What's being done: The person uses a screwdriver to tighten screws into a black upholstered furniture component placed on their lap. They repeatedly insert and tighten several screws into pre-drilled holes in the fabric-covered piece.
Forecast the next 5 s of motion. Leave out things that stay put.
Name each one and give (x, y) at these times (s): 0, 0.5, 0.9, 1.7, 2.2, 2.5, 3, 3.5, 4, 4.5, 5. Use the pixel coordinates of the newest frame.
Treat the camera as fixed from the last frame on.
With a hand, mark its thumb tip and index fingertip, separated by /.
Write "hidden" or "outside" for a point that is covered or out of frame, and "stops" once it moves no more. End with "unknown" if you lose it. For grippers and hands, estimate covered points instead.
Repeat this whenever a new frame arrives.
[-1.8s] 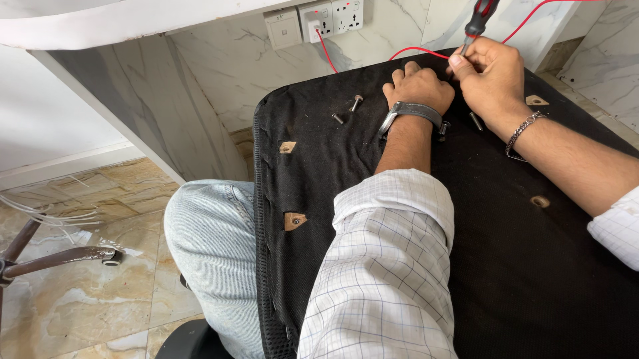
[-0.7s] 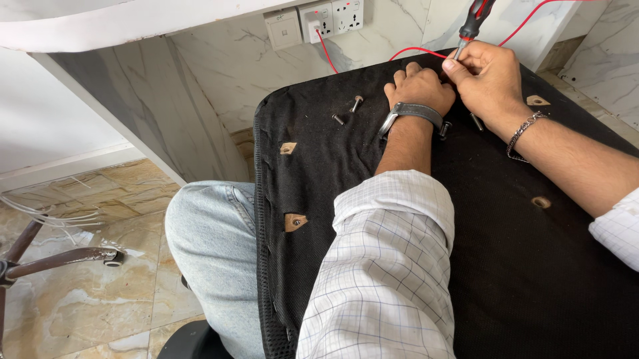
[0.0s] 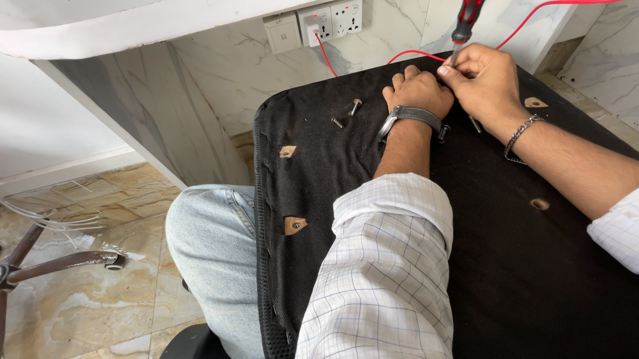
red and black screwdriver: (460, 39) (463, 40) (464, 40) (483, 23) (484, 34) (482, 37) (487, 34) (479, 36) (483, 36) (493, 35) (471, 29)
left hand: (442, 86)/(430, 89) (443, 86)/(431, 91) (443, 87)/(431, 88) (458, 90)/(440, 79) (441, 90)/(435, 79) (445, 78)/(441, 77) (448, 77)/(447, 75) (447, 96)/(434, 93) (437, 84)/(435, 80) (429, 59)/(418, 71) (421, 81)/(404, 93)
right hand: (443, 68)/(448, 70) (444, 71)/(456, 71) (445, 69)/(456, 69) (459, 58)/(470, 60) (463, 56)/(468, 55) (464, 60)/(469, 58) (466, 56)/(472, 56) (458, 56)/(463, 58) (462, 56)/(465, 56) (469, 51)/(474, 49) (446, 59)/(443, 64)

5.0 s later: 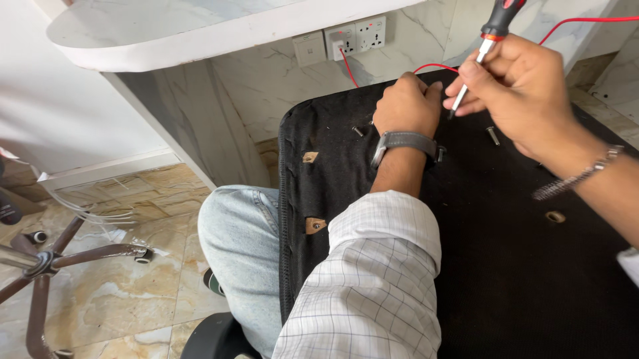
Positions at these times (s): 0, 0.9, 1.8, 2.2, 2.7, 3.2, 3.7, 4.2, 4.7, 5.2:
red and black screwdriver: (492, 35) (495, 69) (497, 69) (481, 89) (491, 77) (482, 87) (478, 94) (477, 93) (483, 94) (561, 66)
left hand: (440, 84)/(423, 96) (418, 84)/(405, 97) (410, 89)/(399, 105) (410, 90)/(400, 107) (411, 95)/(399, 106) (411, 95)/(399, 106) (412, 95)/(399, 106) (417, 99)/(403, 108) (419, 102)/(404, 109) (383, 136)/(368, 141)
right hand: (467, 63)/(464, 68) (462, 98)/(458, 99) (467, 98)/(463, 111) (450, 118)/(445, 125) (459, 107)/(456, 110) (451, 112)/(448, 115) (447, 120)/(444, 124) (448, 116)/(442, 125) (453, 114)/(446, 122) (530, 78)/(519, 102)

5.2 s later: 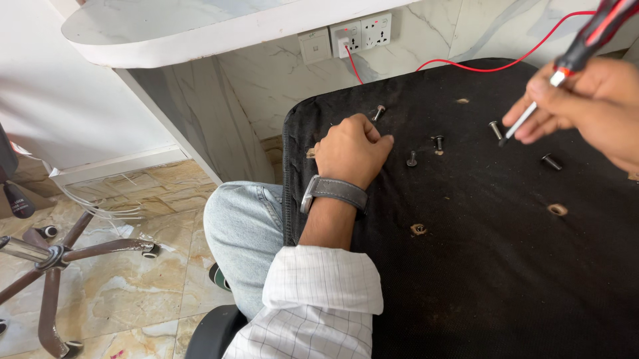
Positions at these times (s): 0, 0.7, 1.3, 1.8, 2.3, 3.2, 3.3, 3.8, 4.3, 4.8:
red and black screwdriver: (565, 70) (596, 208) (538, 185) (555, 173) (492, 106) (528, 111) (539, 116) (531, 125) (536, 122) (545, 117)
dark bolt with round head: (412, 159) (412, 159) (412, 159) (412, 162) (411, 165) (421, 134) (425, 136) (430, 143) (431, 134) (436, 144)
left hand: (389, 140)/(374, 144) (500, 305)/(460, 225) (485, 215)/(467, 159) (486, 210)/(462, 159) (417, 170)/(409, 164) (427, 139)/(421, 133) (431, 142)/(423, 139) (435, 150)/(427, 148) (446, 145)/(442, 127) (432, 134)/(447, 130)
right hand: (534, 82)/(524, 105) (562, 201)/(541, 211) (496, 180)/(485, 187) (524, 162)/(504, 174) (470, 111)/(461, 128) (498, 105)/(491, 120) (494, 105)/(495, 126) (486, 124)/(488, 134) (492, 120)/(493, 130) (497, 119)/(499, 130)

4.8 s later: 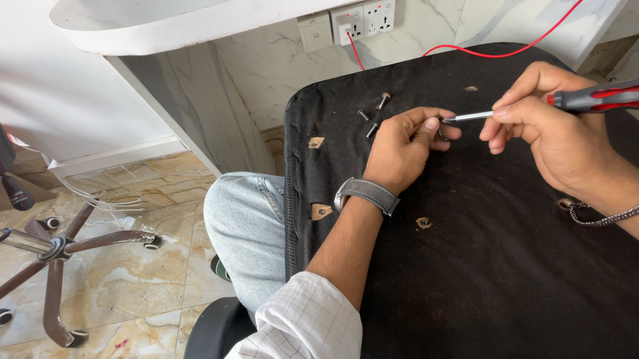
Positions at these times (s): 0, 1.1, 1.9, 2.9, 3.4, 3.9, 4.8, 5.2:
red and black screwdriver: (556, 100) (567, 97) (566, 96) (560, 97) (554, 103) (543, 111) (536, 112) (547, 106)
left hand: (437, 119)/(452, 116) (431, 113)/(434, 148) (433, 114)/(437, 140) (449, 117)/(442, 129) (437, 108)/(435, 127) (439, 113)/(433, 127) (442, 119)/(443, 124) (450, 126)/(451, 121)
right hand: (505, 103)/(507, 114) (515, 102)/(513, 118) (516, 102)/(517, 116) (511, 99)/(509, 109) (500, 107)/(502, 121) (494, 113)/(492, 116) (492, 119)/(489, 123) (496, 109)/(498, 117)

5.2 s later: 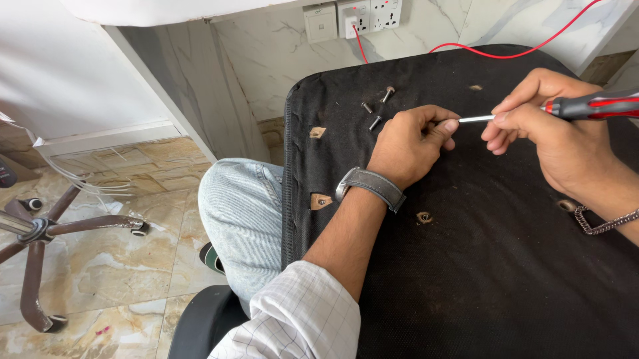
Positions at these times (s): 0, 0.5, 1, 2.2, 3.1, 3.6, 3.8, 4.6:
red and black screwdriver: (554, 108) (559, 104) (549, 110) (556, 109) (552, 107) (526, 116) (511, 135) (485, 144)
dark bolt with round head: hidden hidden hidden hidden hidden (469, 107) (448, 138) (442, 157)
left hand: (455, 124)/(456, 120) (451, 120)/(458, 114) (447, 117)/(455, 111) (462, 124)/(456, 123) (452, 103)/(455, 112) (469, 87)/(456, 92) (424, 64)/(423, 83) (413, 69)/(414, 86)
right hand: (503, 109)/(504, 117) (511, 111)/(512, 123) (504, 113)/(503, 116) (508, 117)/(509, 130) (500, 107)/(501, 126) (483, 106)/(469, 105) (465, 143)/(452, 141) (460, 157)/(453, 156)

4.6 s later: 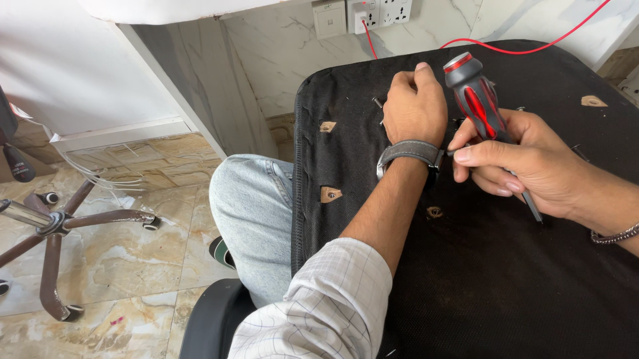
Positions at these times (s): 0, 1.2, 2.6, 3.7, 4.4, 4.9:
red and black screwdriver: (494, 140) (489, 145) (486, 144) (521, 119) (534, 95) (594, 57)
dark bolt with round head: (449, 153) (447, 157) (447, 154) hidden (474, 89) (471, 94)
left hand: (421, 64)/(422, 81) (420, 68)/(422, 86) (424, 68)/(425, 87) (480, 95)/(482, 123) (467, 86)/(464, 105) (466, 88)/(465, 113)
right hand: (468, 152)/(461, 152) (463, 154)/(456, 152) (463, 152)/(455, 151) (486, 117)/(483, 111) (514, 88)/(496, 86) outside/(591, 68)

